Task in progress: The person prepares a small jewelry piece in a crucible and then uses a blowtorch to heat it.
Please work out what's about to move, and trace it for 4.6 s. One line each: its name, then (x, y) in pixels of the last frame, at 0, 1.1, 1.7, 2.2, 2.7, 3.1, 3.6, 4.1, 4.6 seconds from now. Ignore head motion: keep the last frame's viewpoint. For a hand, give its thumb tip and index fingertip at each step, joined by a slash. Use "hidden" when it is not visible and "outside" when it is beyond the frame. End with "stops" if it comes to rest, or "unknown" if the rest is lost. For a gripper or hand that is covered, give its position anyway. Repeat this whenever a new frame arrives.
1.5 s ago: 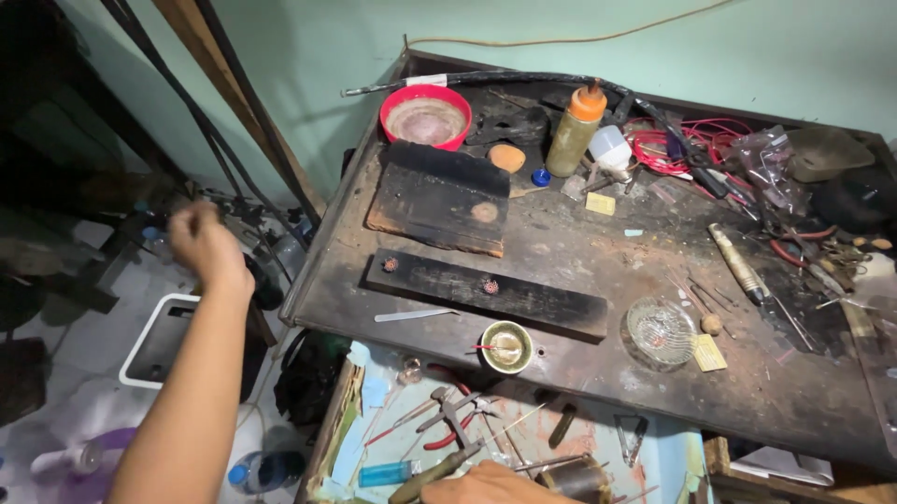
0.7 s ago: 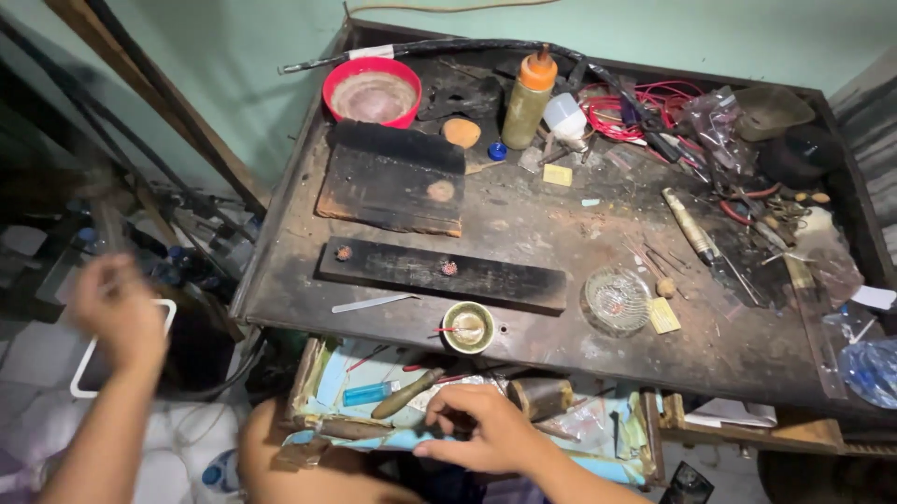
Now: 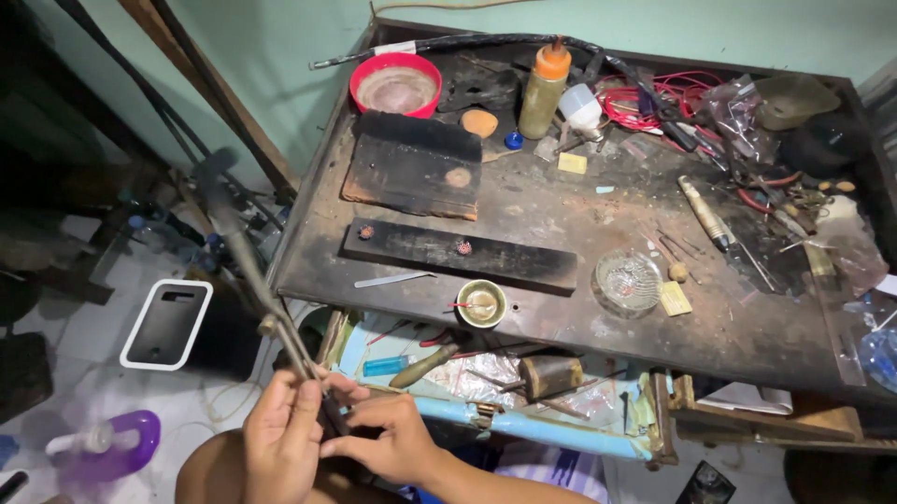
metal blowtorch: (273, 308) (503, 339) (496, 355) (485, 359) (465, 357) (422, 332) (427, 329) stops
blue lighter: (387, 365) (407, 337) (480, 314) (480, 311) (379, 354) stops
left hand: (311, 385)/(326, 379) (409, 341)/(405, 338) (481, 266)/(487, 295) (474, 279)/(485, 304) (425, 371)/(413, 348) (410, 377)/(402, 349) (416, 380)/(417, 354) stops
right hand: (322, 448)/(350, 444) (479, 418)/(511, 366) (464, 441)/(509, 386) (453, 437)/(499, 379) (437, 429)/(477, 362) (427, 452)/(432, 352) (458, 409)/(492, 406) (457, 428)/(489, 413) (459, 427)/(490, 412)

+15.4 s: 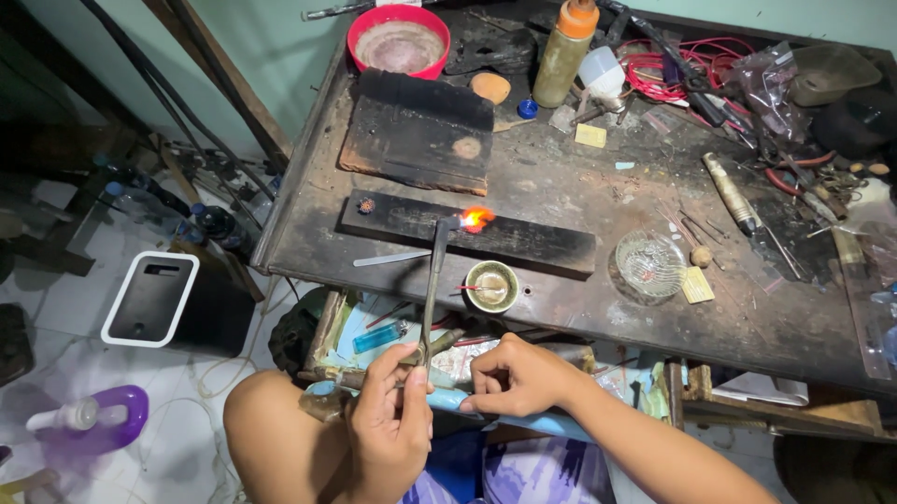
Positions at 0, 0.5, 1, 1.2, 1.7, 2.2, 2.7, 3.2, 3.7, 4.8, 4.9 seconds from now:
metal blowtorch: (428, 314) (428, 313) (427, 313) (426, 313) (427, 312) (420, 310) (403, 304) (415, 306) (424, 307) stops
left hand: (419, 376)/(416, 347) (419, 374)/(418, 346) (419, 374)/(417, 346) (418, 375)/(417, 345) (419, 373)/(417, 344) (411, 372)/(409, 341) (395, 363)/(390, 332) (405, 365)/(401, 338) (413, 369)/(410, 340) (418, 373)/(415, 345) (418, 374)/(415, 344)

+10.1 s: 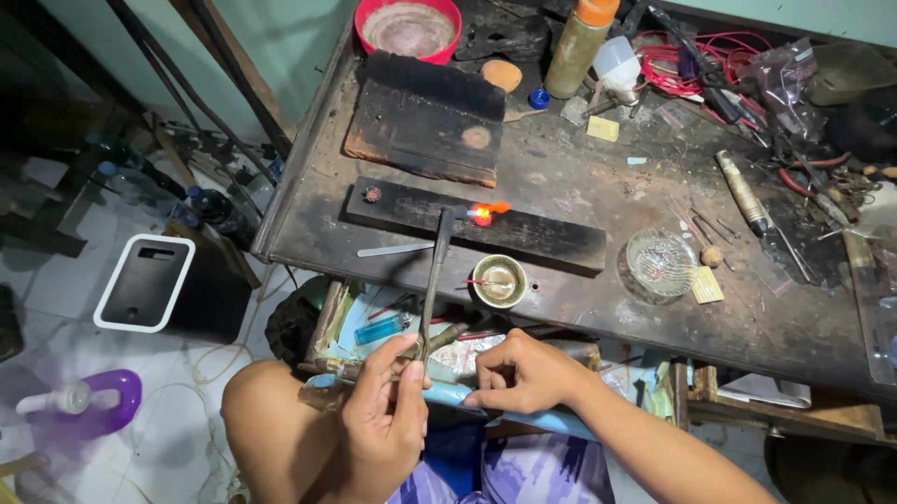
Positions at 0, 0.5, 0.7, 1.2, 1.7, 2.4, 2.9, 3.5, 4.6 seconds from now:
metal blowtorch: (428, 305) (433, 303) (431, 303) (427, 301) (428, 303) (431, 297) (430, 290) (430, 287) (420, 293)
left hand: (418, 372)/(416, 337) (419, 369)/(418, 338) (419, 368)/(419, 335) (416, 367)/(413, 338) (415, 369)/(414, 334) (420, 356)/(420, 327) (417, 350)/(418, 320) (416, 343)/(418, 316) (408, 353)/(405, 326)
right hand: (464, 403)/(494, 397) (464, 404)/(495, 396) (466, 402)/(497, 396) (465, 403)/(495, 395) (464, 403)/(495, 397) (464, 400)/(492, 399) (471, 369)/(496, 378) (517, 322)/(536, 341) (518, 323)/(537, 344)

